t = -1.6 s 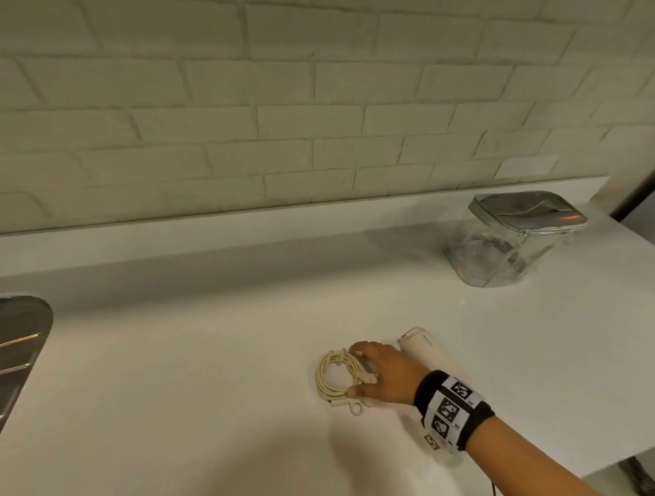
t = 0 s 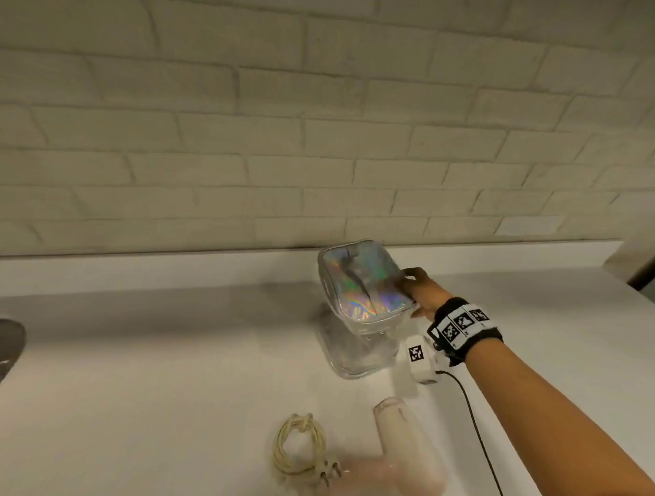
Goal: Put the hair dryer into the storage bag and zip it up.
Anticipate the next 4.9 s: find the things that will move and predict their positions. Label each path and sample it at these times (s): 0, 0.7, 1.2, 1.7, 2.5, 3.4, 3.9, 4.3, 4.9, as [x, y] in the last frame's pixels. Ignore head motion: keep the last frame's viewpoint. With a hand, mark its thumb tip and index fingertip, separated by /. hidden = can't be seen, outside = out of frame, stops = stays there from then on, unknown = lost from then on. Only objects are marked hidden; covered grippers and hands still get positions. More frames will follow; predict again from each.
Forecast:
pink hair dryer with coiled cord: [389, 465] [389, 465] [389, 465] [367, 472] outside [218, 377] [228, 400] [241, 448] [241, 448]
clear storage bag with holographic lid: hidden [237, 357] [237, 357] [237, 357] [229, 372] [239, 365] [247, 384] [260, 380] [253, 386]

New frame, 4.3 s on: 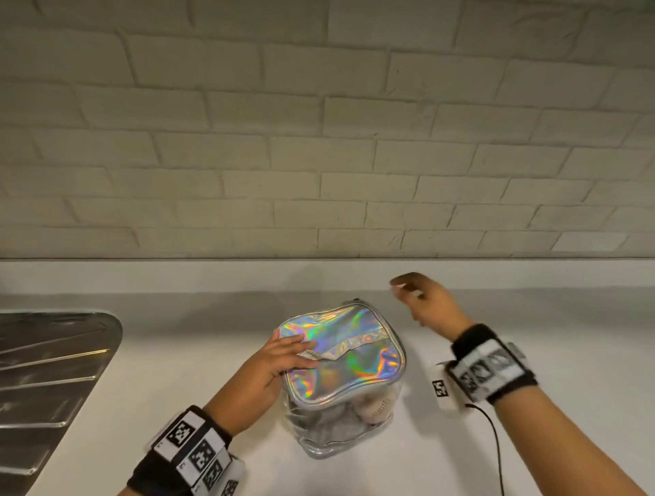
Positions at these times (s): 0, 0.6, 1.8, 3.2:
clear storage bag with holographic lid: [341, 376] [328, 384] [333, 383] [334, 381]
left hand: [279, 367]/[325, 364] [283, 326]/[299, 316] [327, 393]/[311, 392] [329, 341]/[324, 320]
right hand: [395, 289]/[389, 290] [355, 317]/[359, 330] [369, 305]/[373, 323] [335, 404]/[359, 420]

